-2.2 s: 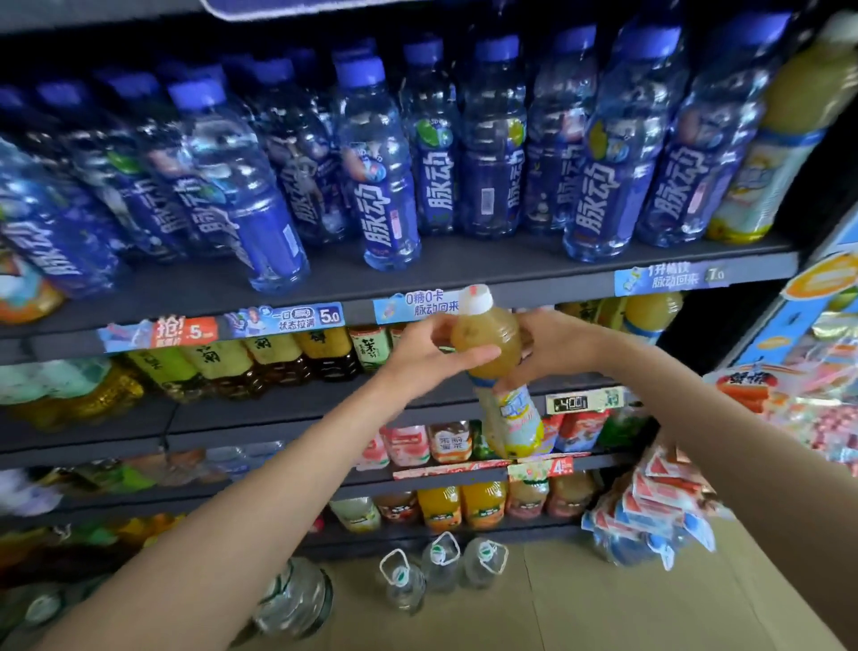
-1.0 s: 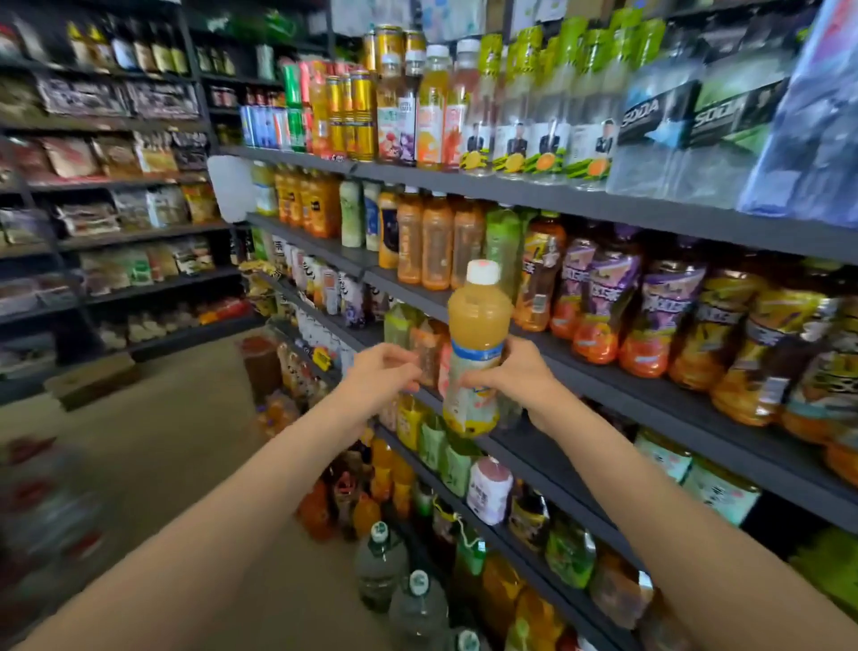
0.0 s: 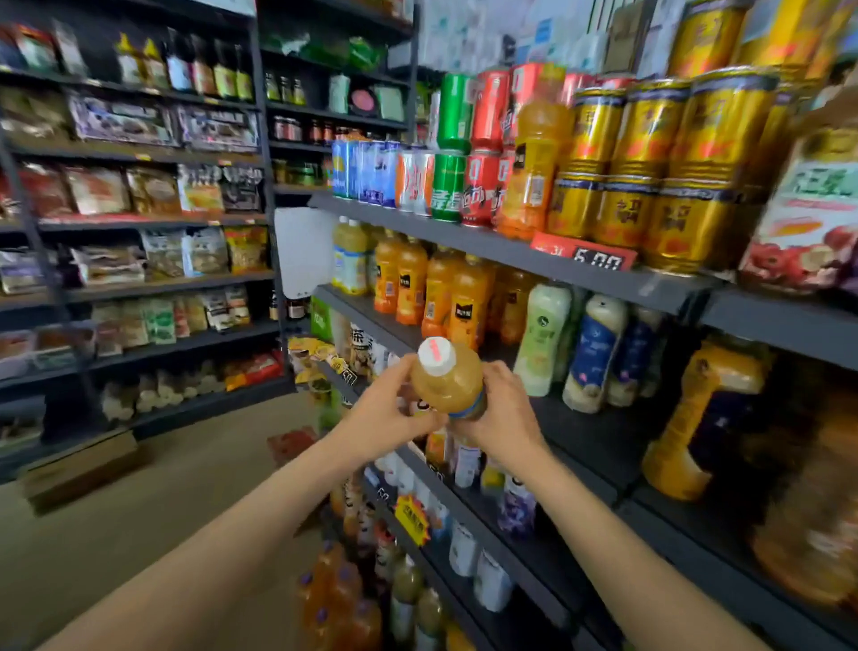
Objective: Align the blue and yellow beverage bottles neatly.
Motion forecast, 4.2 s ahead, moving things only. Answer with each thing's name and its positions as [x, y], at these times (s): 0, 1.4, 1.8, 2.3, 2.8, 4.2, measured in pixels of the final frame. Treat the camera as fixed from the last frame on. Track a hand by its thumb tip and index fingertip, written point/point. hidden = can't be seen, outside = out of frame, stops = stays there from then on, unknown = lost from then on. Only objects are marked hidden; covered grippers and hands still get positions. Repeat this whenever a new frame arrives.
yellow juice bottle with white cap and blue label: [452, 387] [342, 248] [345, 248] [335, 248] hidden hidden
left hand: [455, 413]/[445, 364] [357, 286]/[358, 270] [368, 281]/[359, 272] [423, 325]/[436, 306] outside unknown
right hand: [441, 418]/[455, 373] [349, 270]/[369, 267] [366, 288]/[370, 283] [450, 348]/[451, 345] unknown

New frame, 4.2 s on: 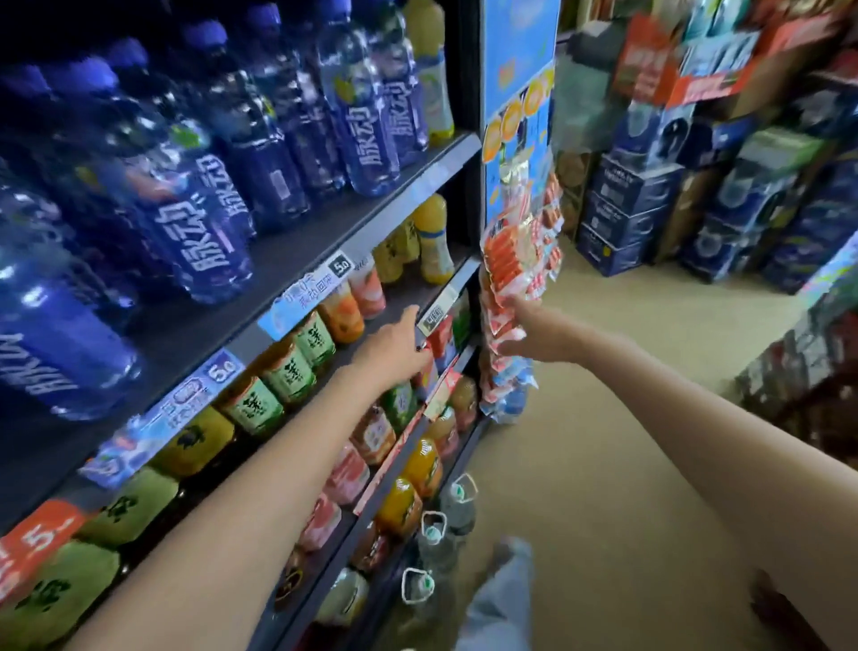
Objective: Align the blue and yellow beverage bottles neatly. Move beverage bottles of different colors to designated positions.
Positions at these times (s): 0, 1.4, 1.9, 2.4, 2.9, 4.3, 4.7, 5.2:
yellow juice bottle with white cap and blue label: [433, 239] [460, 259] [155, 445] hidden hidden hidden hidden hidden
left hand: [426, 352]/[414, 303] [486, 272]/[439, 289] [235, 422]/[181, 442] unknown
right hand: [495, 348]/[505, 301] [474, 256]/[432, 254] [155, 437]/outside unknown

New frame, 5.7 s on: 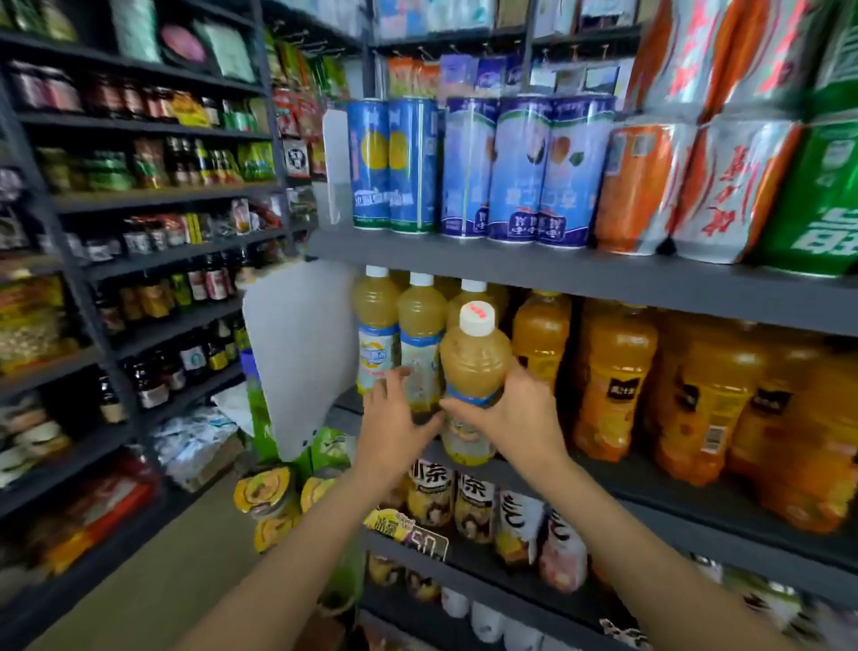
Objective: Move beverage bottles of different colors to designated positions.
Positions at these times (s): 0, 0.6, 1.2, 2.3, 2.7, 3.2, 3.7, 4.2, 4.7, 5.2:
yellow juice bottle with white cap and blue label: [473, 384] [459, 368] [469, 349] hidden hidden hidden hidden hidden hidden hidden
left hand: [441, 411]/[405, 370] [425, 372]/[397, 355] [424, 374]/[399, 356] outside unknown
right hand: [439, 397]/[480, 361] [430, 363]/[479, 362] [443, 344]/[496, 343] unknown

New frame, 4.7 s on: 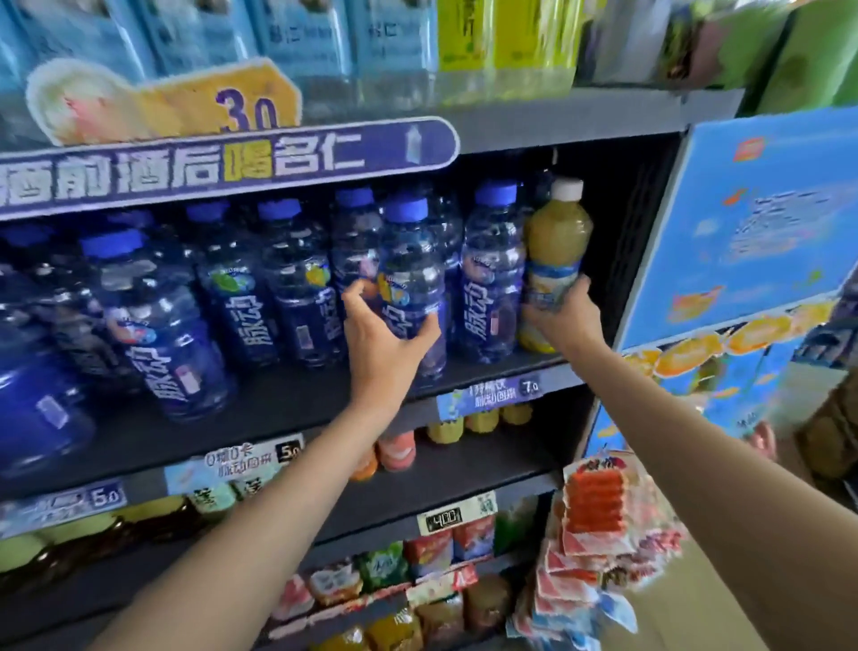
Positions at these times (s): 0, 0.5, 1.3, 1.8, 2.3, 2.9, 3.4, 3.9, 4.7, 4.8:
yellow juice bottle with white cap and blue label: [552, 266] [547, 280] outside hidden hidden hidden hidden hidden hidden hidden
left hand: [434, 313]/[379, 284] [420, 364]/[395, 347] unknown
right hand: [525, 303]/[566, 284] [526, 325]/[556, 292] outside unknown

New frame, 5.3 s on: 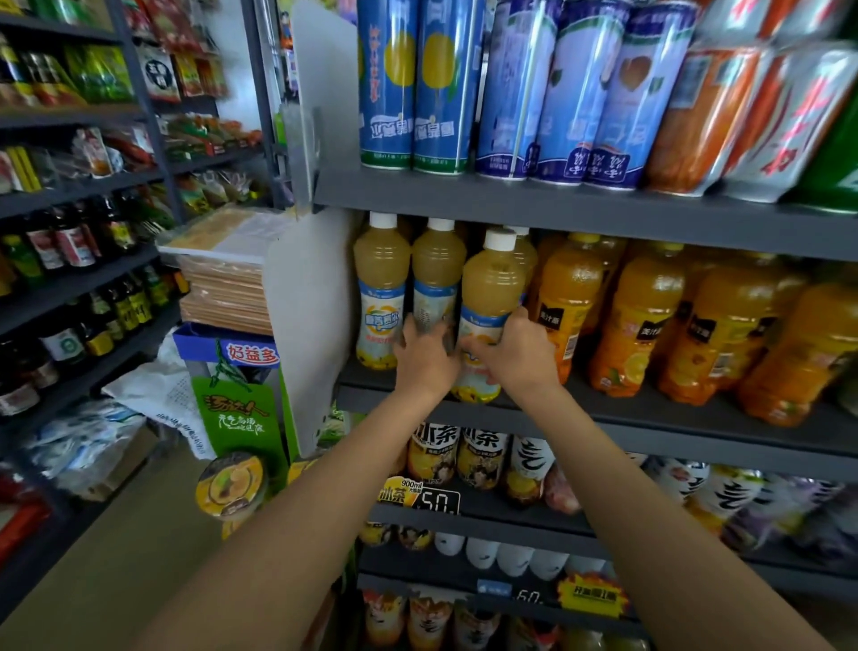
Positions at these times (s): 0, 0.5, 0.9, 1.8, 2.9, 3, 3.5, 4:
orange tea bottle with white cap: hidden hidden hidden [388, 429] [592, 477] [678, 487] outside outside
left hand: [457, 341]/[449, 311] [461, 346]/[450, 315] [438, 376]/[436, 335] [346, 489]/[331, 469] [618, 533]/[595, 463] [714, 538]/[676, 465] outside outside
right hand: [459, 335]/[501, 326] [456, 323]/[497, 312] [470, 319]/[505, 306] [367, 425]/[393, 418] [574, 454]/[639, 394] [674, 453]/[730, 401] outside outside

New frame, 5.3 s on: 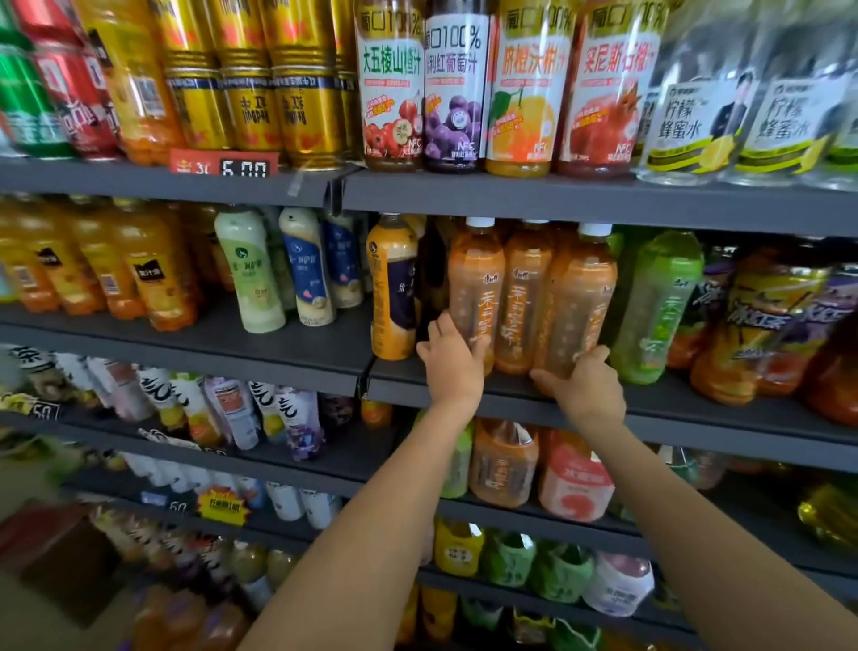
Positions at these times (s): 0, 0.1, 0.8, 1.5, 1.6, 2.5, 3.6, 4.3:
orange tea bottle with white cap: [576, 306] [576, 307] [540, 315] [540, 315] [540, 315] [540, 315] [540, 315] hidden
left hand: [481, 331]/[443, 307] [482, 332]/[444, 305] [267, 374]/[258, 348] [211, 306]/[205, 278] [221, 293]/[216, 260] [380, 299]/[374, 277] outside outside
right hand: [532, 369]/[585, 365] [532, 370]/[584, 365] [353, 368]/[372, 350] [276, 277]/[302, 255] [271, 262]/[297, 244] [382, 301]/[405, 292] [362, 29]/outside outside

